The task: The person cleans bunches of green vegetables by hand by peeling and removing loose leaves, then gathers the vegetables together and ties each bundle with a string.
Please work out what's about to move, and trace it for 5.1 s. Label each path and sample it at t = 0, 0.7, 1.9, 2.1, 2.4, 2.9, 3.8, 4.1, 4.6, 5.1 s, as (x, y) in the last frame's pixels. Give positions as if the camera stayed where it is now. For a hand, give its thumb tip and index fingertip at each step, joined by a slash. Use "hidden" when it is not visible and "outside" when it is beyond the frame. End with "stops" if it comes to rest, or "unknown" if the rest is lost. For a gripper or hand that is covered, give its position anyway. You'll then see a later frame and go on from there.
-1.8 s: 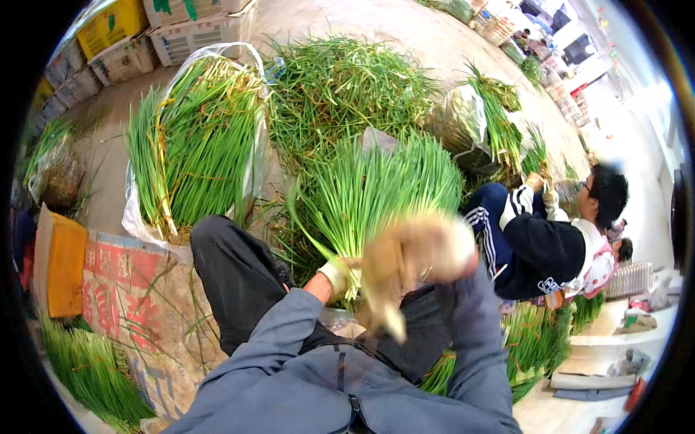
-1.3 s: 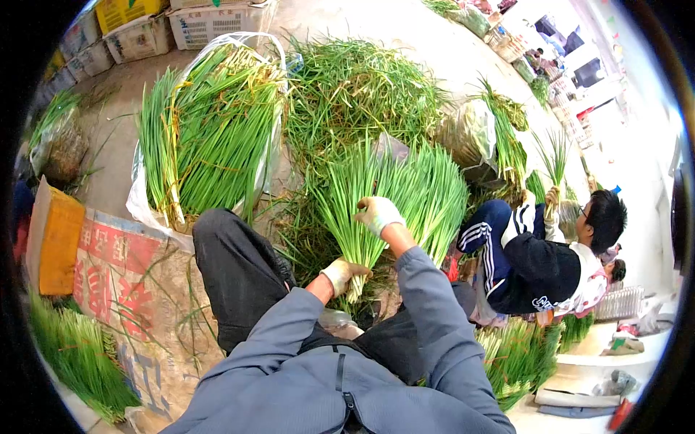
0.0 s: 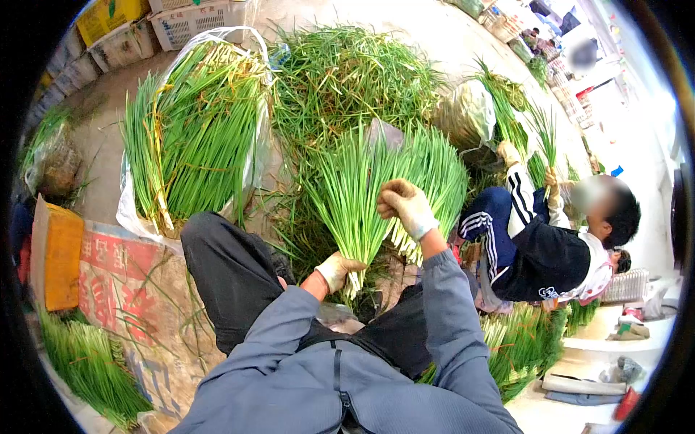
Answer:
bunch of green onions: (354, 212) (360, 208) (377, 218) (379, 215) (373, 215) (378, 173) (389, 261) (385, 253) (376, 226) (359, 215)
left hand: (365, 266)/(368, 254) (362, 265)/(367, 254) (365, 259)/(380, 252) (363, 259)/(379, 252) (366, 263)/(377, 252) (365, 260)/(364, 248) (388, 263)/(403, 258) (388, 244)/(405, 241) (380, 225)/(392, 218) (372, 229)/(377, 219)
right hand: (384, 194)/(381, 190) (400, 221)/(397, 219) (412, 260)/(409, 257) (428, 256)/(427, 253) (388, 298)/(394, 275) (351, 250)/(385, 229) (401, 292)/(377, 292) (386, 287)/(387, 282) (392, 283)/(391, 278) (373, 281)/(374, 273)

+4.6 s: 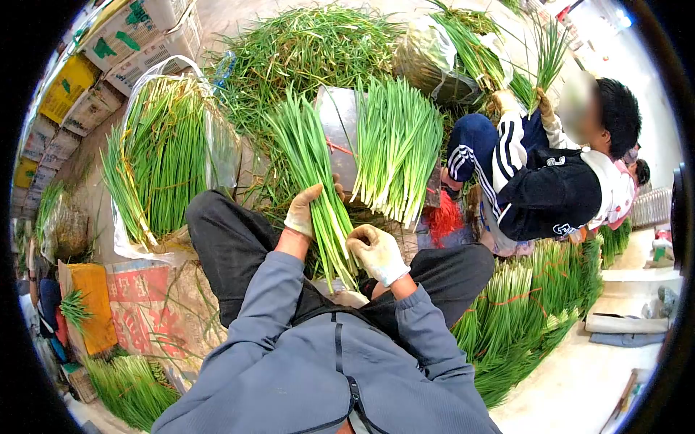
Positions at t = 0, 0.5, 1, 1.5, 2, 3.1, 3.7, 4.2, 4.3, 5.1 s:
bunch of green onions: (317, 190) (298, 184) (271, 189) (268, 200) (272, 203) (244, 175) (242, 178) (238, 180) (238, 181) (248, 187)
left hand: (318, 188)/(336, 177) (310, 194)/(320, 182) (283, 184)/(286, 181) (250, 185)/(269, 176) (251, 184)/(260, 173) (234, 166)/(242, 147) (222, 166)/(230, 147) (220, 168)/(220, 149) (220, 170)/(218, 150) (224, 173)/(226, 150)
right hand: (350, 245)/(351, 240) (332, 246)/(335, 238) (344, 257)/(345, 241) (430, 224)/(434, 218) (347, 274)/(352, 265) (370, 262)/(375, 262) (321, 248)/(317, 244) (349, 238)/(347, 230) (346, 241)/(347, 229) (326, 247)/(330, 237)

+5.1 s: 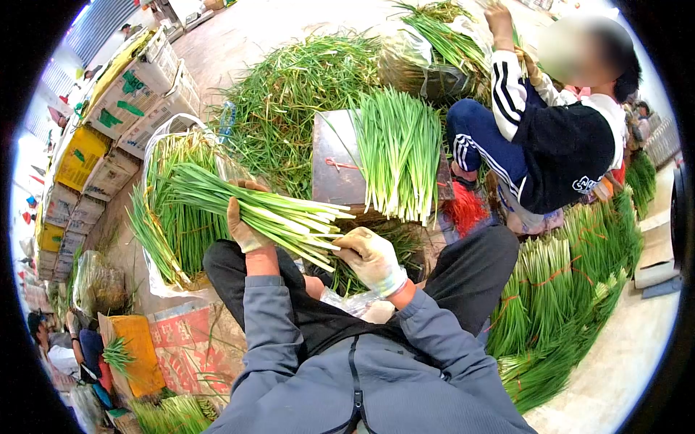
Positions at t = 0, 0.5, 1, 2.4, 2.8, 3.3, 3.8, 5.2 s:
left hand: (234, 202)/(233, 183) (224, 202)/(226, 186) (237, 203)/(240, 182) (228, 203)/(236, 177) (238, 203)/(245, 175) (244, 203)/(255, 180) (256, 202)/(258, 183) (220, 205)/(231, 167)
right hand: (337, 252)/(338, 241) (544, 211)/(538, 202) (315, 257)/(320, 238) (393, 275)/(393, 258) (346, 251)/(346, 241) (327, 269)/(331, 265) (347, 236)/(353, 228) (366, 249)/(367, 236)

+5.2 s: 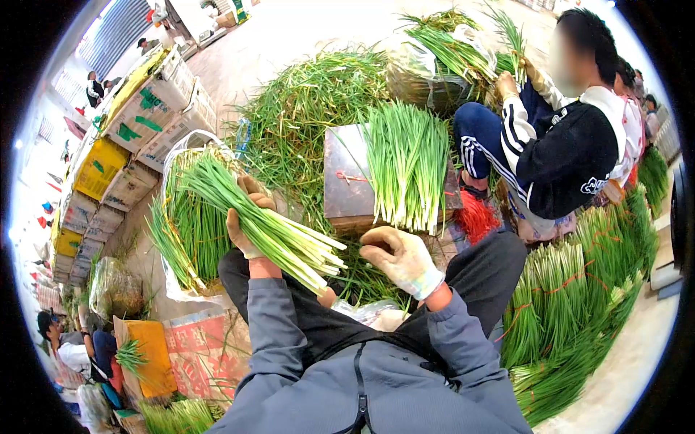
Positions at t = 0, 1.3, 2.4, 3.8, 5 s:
bunch of green onions: (262, 225) (403, 155) (407, 153) (395, 152) (397, 152)
pile of cleaned green onions: (406, 166) (419, 145) (414, 149) (399, 148) (401, 146)
left hand: (231, 212)/(242, 179) (393, 179)/(362, 179) (414, 185)/(372, 166) (410, 187)/(371, 168) (410, 190)/(378, 174)
right hand: (365, 253)/(366, 241) (401, 201)/(429, 179) (393, 207)/(412, 192) (396, 107)/(398, 107) (331, 60)/(330, 56)

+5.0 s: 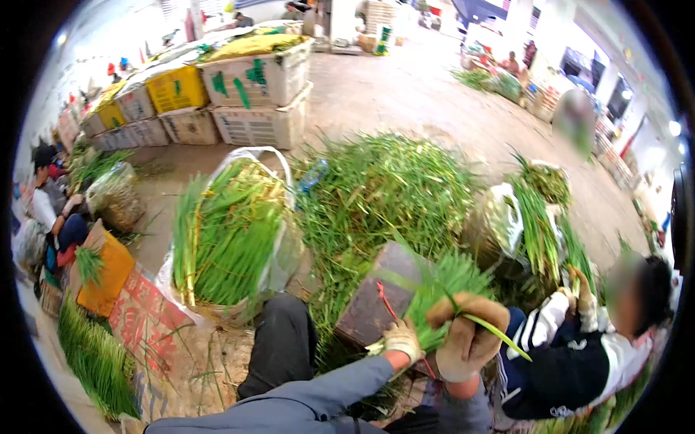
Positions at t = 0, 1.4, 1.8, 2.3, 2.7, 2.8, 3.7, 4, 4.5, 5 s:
bunch of green onions: (434, 306) (439, 316) (435, 325) stops
pile of cleaned green onions: (441, 304) (446, 315) (442, 327) (440, 327) stops
red string: (388, 304) (388, 304) (388, 309) (398, 308) (394, 304) (393, 305) (394, 305) (394, 305) (395, 307) (379, 324)
left hand: (421, 349)/(405, 317) (423, 355)/(405, 316) (417, 359)/(401, 318) (419, 347)/(396, 312) (386, 305)/(386, 299) (386, 309)/(389, 305) (393, 302)/(386, 301) (391, 298)/(381, 292) (396, 304)/(392, 301) (381, 312)/(378, 313)
right hand: (458, 310)/(460, 298) (435, 365)/(419, 359) (429, 372)/(415, 371) (436, 364)/(432, 361) (433, 359)/(430, 359) (433, 358)/(430, 359) (429, 357)/(428, 357) (428, 357)/(427, 360) (427, 355)/(426, 358) (438, 364)/(435, 366)

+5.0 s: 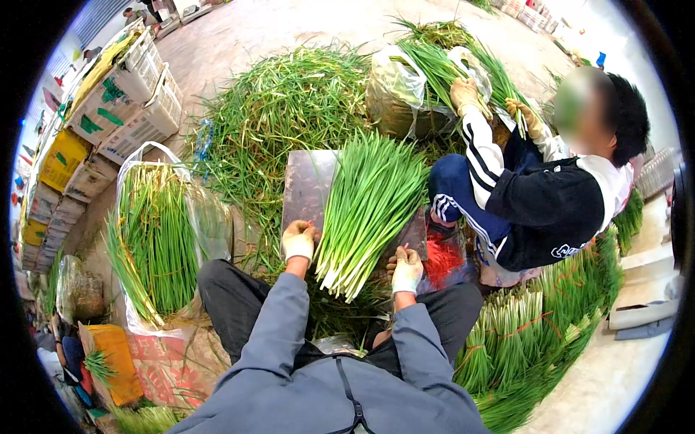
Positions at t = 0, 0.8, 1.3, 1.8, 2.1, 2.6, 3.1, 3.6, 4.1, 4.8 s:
bunch of green onions: (367, 214) (363, 206) (363, 204) (366, 204) (362, 199) (359, 198) (332, 208) (327, 217) (323, 220) (323, 225)
pile of cleaned green onions: (374, 212) (369, 204) (370, 202) (373, 203) (368, 197) (366, 196) (335, 204) (330, 215) (326, 218) (326, 223)
red string: (318, 237) (335, 225) (342, 226) (343, 233) (344, 232) (342, 234) (329, 231) (315, 242) (314, 244) (310, 249)
left hand: (312, 224)/(310, 227) (335, 228)/(333, 224) (336, 220)/(342, 222) (338, 220)/(336, 223) (342, 232)/(338, 231) (349, 254)/(319, 216) (319, 242)/(337, 243) (327, 265)/(331, 247) (324, 264)/(331, 250) (322, 272)/(330, 249)
right hand: (399, 248)/(398, 251) (336, 230)/(343, 230) (338, 230)/(344, 227) (341, 241)/(349, 228) (346, 235)/(345, 231) (352, 215)/(350, 230) (341, 234)/(345, 237) (337, 252)/(346, 244) (334, 283)/(342, 276) (344, 279)/(367, 257)

